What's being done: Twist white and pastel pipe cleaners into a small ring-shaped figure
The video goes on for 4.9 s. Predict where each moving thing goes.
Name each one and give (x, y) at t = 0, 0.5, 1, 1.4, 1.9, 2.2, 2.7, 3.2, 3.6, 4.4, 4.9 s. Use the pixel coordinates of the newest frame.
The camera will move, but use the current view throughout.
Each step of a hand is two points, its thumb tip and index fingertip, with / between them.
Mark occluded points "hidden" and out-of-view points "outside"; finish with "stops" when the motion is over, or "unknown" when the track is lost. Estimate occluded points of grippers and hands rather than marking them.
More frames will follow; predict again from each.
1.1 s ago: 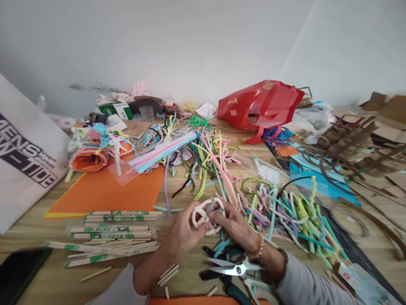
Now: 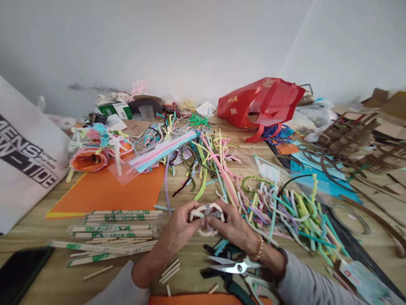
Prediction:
left hand: (205, 222)/(205, 216) (206, 214)/(204, 208) (205, 214)/(206, 208) (205, 219)/(206, 217) (206, 215)/(205, 208) (207, 216)/(204, 211) (207, 220)/(208, 215) (207, 220)/(207, 224) (209, 211)/(206, 215) (206, 216)/(205, 220) (200, 216)/(206, 214)
right hand: (207, 219)/(209, 220) (206, 218)/(205, 204) (204, 222)/(203, 208) (208, 213)/(211, 216) (210, 212)/(210, 213) (209, 213)/(210, 214) (207, 220)/(210, 221) (206, 221)/(213, 221) (206, 220)/(209, 219) (207, 218)/(209, 219) (208, 219)/(210, 207)

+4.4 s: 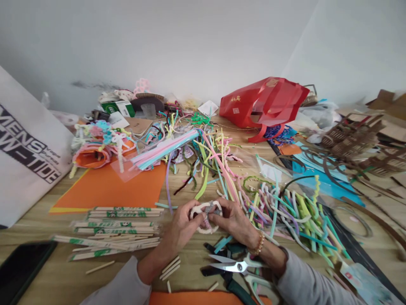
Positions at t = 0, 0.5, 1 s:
left hand: (207, 214)/(206, 218) (202, 214)/(207, 213) (188, 215)/(204, 207)
right hand: (208, 217)/(210, 217) (209, 217)/(211, 205) (214, 213)/(205, 215)

